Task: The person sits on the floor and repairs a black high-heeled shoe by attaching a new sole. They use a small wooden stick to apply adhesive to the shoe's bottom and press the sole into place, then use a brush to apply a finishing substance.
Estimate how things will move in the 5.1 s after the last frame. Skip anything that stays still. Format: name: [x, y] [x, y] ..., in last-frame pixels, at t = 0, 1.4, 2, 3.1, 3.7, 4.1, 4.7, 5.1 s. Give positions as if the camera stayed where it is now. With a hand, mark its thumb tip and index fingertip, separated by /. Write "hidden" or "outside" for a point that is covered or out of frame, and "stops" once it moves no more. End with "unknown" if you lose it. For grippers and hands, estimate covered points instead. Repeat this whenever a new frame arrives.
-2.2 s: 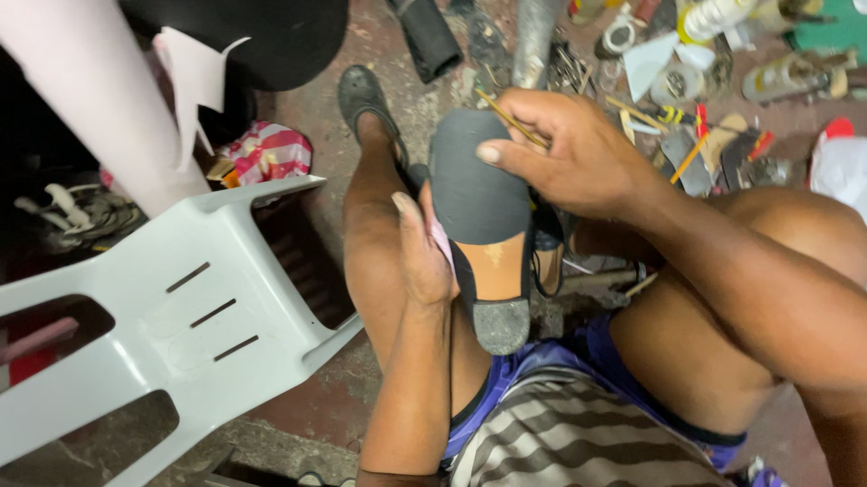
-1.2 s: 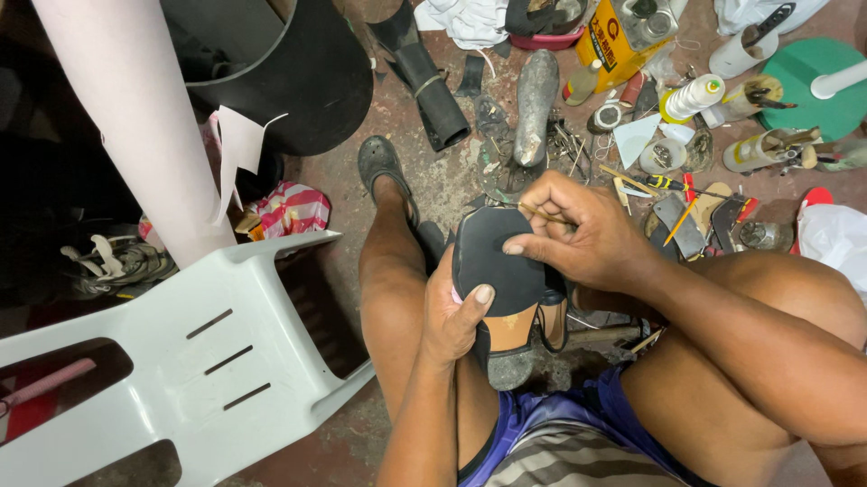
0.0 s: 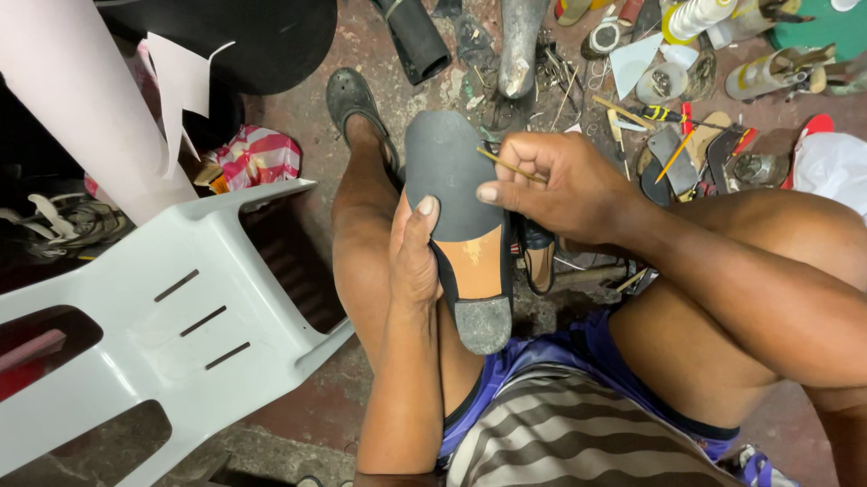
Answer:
small wooden stick: [511, 165] [512, 177] [512, 180] [515, 189] [496, 256] hidden hidden hidden
left hand: [427, 200]/[443, 162] [421, 213]/[437, 172] [421, 214]/[435, 174] [455, 211]/[464, 171] [462, 202]/[474, 175] [454, 200]/[466, 170] [456, 202]/[468, 176] [455, 202]/[463, 170]
right hand: [485, 197]/[516, 202] [490, 213]/[522, 207] [491, 215]/[527, 205] [507, 216]/[513, 227] [479, 259]/[465, 250] stops

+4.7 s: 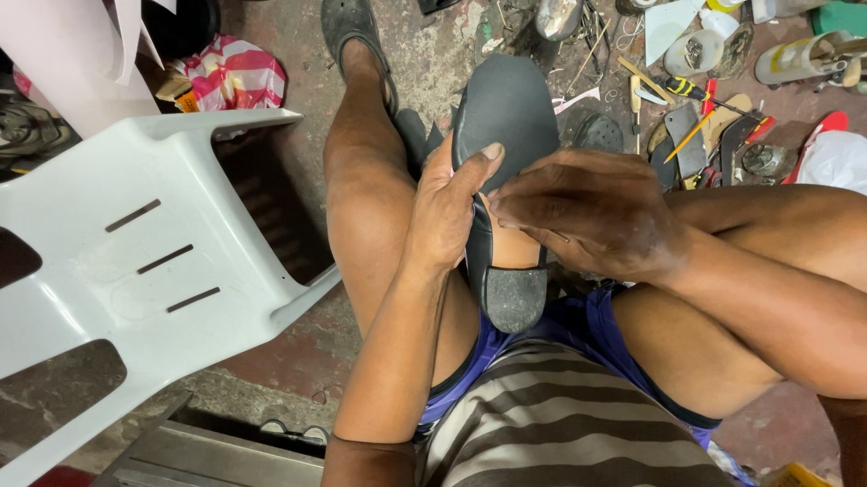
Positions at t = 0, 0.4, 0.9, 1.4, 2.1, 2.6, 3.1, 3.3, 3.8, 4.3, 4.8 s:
black heeled shoe with tan sole: [501, 206] [500, 207] [496, 202] [497, 200] [502, 200] [510, 198] [515, 171] [502, 170] [488, 172] [479, 179] [467, 179]
black rubber half sole: [504, 119] [503, 118] [499, 120] [497, 122] [501, 127] [514, 121] [626, 9] [658, 5] [651, 11] [640, 57] [541, 171]
small wooden stick: hidden hidden [560, 217] [599, 203] [645, 191] [673, 59] [715, 16] outside outside hidden hidden
left hand: [491, 151]/[506, 121] [490, 150]/[501, 113] [482, 150]/[491, 111] [477, 149]/[484, 110] [483, 157]/[489, 112] [495, 149]/[501, 114] [450, 119]/[507, 104] [432, 114]/[494, 98] [421, 114]/[482, 99] [415, 125]/[475, 110] [400, 140]/[441, 120]
right hand: [509, 220]/[501, 211] [510, 222]/[504, 211] [530, 214]/[532, 202] [557, 205]/[561, 192] [591, 198]/[589, 187] [635, 89]/[613, 70] outside outside outside [669, 20]/[668, 10] [552, 147]/[546, 142]

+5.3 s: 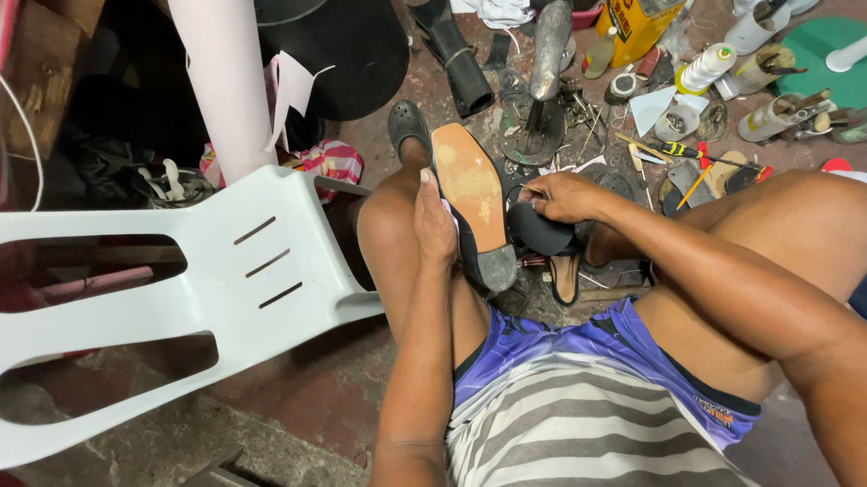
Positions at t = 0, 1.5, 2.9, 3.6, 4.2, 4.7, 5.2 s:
black heeled shoe with tan sole: [474, 203] [448, 224] [418, 240] [426, 244] [433, 240] stops
small wooden stick: hidden [455, 214] [423, 226] [425, 219] hidden hidden hidden
left hand: [422, 178]/[454, 170] [429, 232]/[387, 190] [414, 255]/[378, 209] [411, 246]/[376, 206] [409, 245]/[376, 208] [408, 245]/[378, 208] [404, 252]/[382, 211]
right hand: [530, 204]/[522, 193] [441, 248]/[422, 190] [426, 246]/[413, 207] [426, 233]/[410, 205] [426, 257]/[415, 201] [426, 249]/[416, 204] [423, 254]/[419, 208]

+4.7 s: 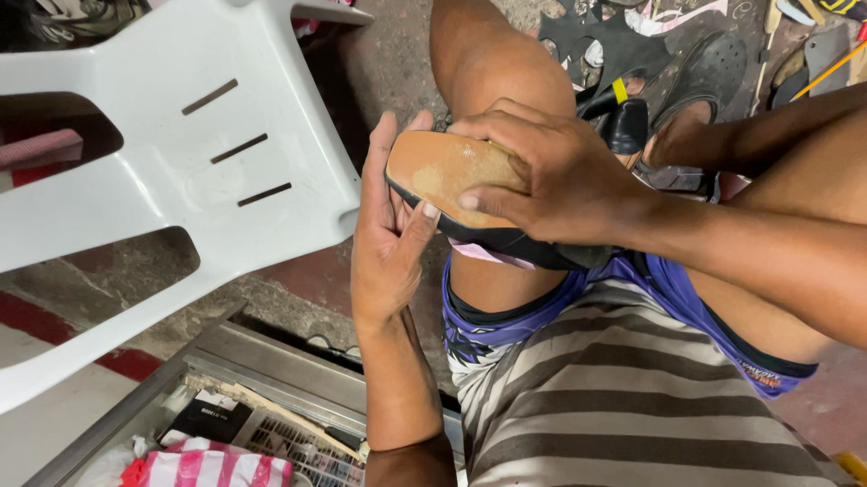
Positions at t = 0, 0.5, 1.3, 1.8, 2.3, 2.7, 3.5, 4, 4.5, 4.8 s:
black heeled shoe with tan sole: [481, 189] [481, 192] [483, 192] [477, 191] [486, 188] [487, 197] [480, 187] [483, 211] [471, 197] [467, 191]
small wooden stick: hidden hidden [498, 142] [508, 148] hidden hidden [493, 141] [499, 100] [493, 140] [482, 141]
left hand: [438, 205]/[386, 122] [430, 215]/[391, 123] [433, 219]/[407, 138] [425, 208]/[405, 124] [433, 214]/[417, 141] [420, 209]/[411, 140] [423, 201]/[403, 124] [424, 232]/[408, 149] [442, 238]/[388, 126] [443, 228]/[383, 123]
right hand: [464, 210]/[456, 131] [458, 216]/[459, 138] [451, 207]/[470, 145] [454, 211]/[469, 146] [453, 209]/[473, 149] [454, 202]/[468, 150] [444, 209]/[460, 142] [449, 162]/[467, 108] [455, 215]/[454, 131] [446, 214]/[451, 138]

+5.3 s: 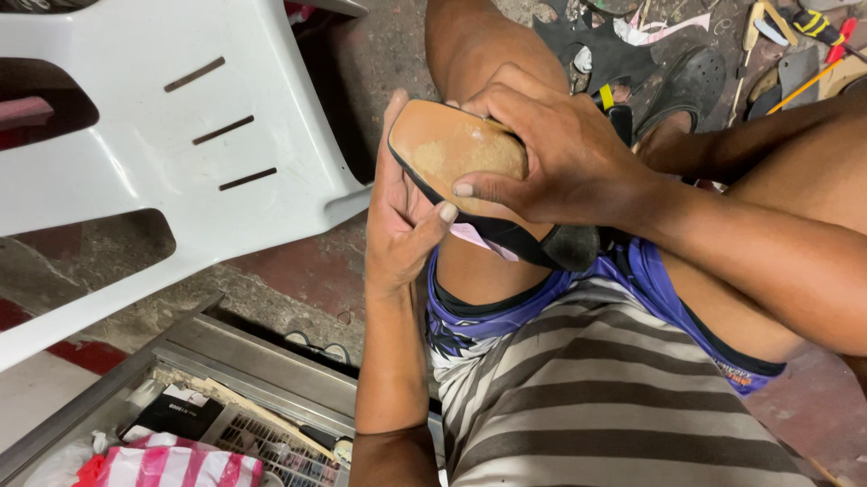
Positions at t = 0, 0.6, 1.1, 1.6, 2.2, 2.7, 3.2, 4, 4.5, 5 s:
black heeled shoe with tan sole: [481, 169] [484, 172] [487, 174] [486, 174] [486, 173] [490, 174] [496, 174] stops
left hand: [456, 209]/[402, 97] [457, 200]/[398, 102] [456, 206]/[405, 101] [439, 201]/[405, 102] [431, 185]/[403, 101] [439, 188]/[410, 106] [448, 193]/[419, 104] [439, 196]/[415, 116] [444, 191]/[429, 117] [450, 202]/[431, 116]
right hand: [458, 192]/[466, 117] [469, 205]/[468, 109] [471, 210]/[470, 125] [470, 204]/[471, 127] [471, 201]/[473, 121] [473, 205]/[477, 129] [460, 184]/[491, 142] [458, 194]/[497, 146] [455, 193]/[483, 139] [459, 197]/[485, 141]

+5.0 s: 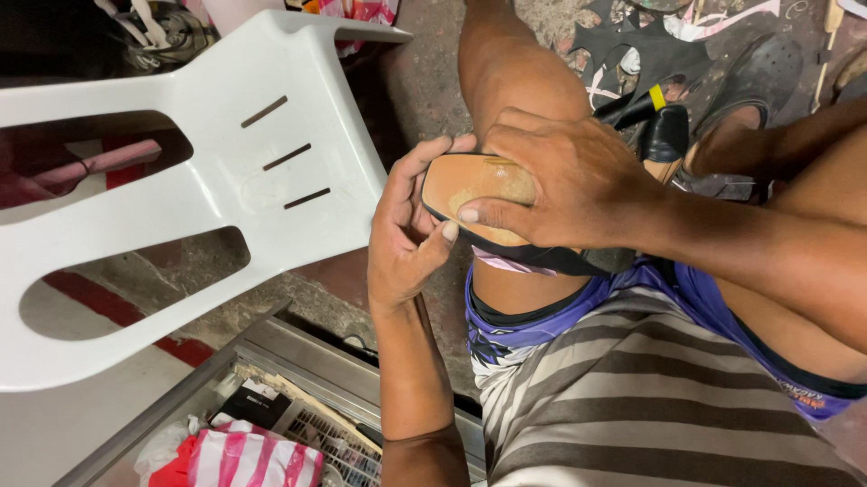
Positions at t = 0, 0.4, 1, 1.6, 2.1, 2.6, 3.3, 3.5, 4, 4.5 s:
small wooden stick: [501, 161] [499, 159] [498, 165] [501, 168] [503, 156] [524, 153] [515, 139] [512, 128] [508, 143] [494, 149]
left hand: [458, 221]/[440, 141] [449, 233]/[441, 144] [467, 220]/[445, 142] [457, 224]/[448, 127] [450, 232]/[445, 133] [445, 217]/[424, 121] [426, 203]/[417, 140] [433, 200]/[416, 129] [440, 204]/[431, 135] [448, 208]/[439, 130]
right hand: [468, 215]/[493, 161] [465, 221]/[485, 161] [468, 219]/[477, 156] [474, 226]/[477, 155] [469, 216]/[474, 159] [475, 188]/[512, 160] [470, 172]/[528, 159] [470, 166]/[528, 154] [465, 181]/[494, 159] [462, 210]/[478, 157]

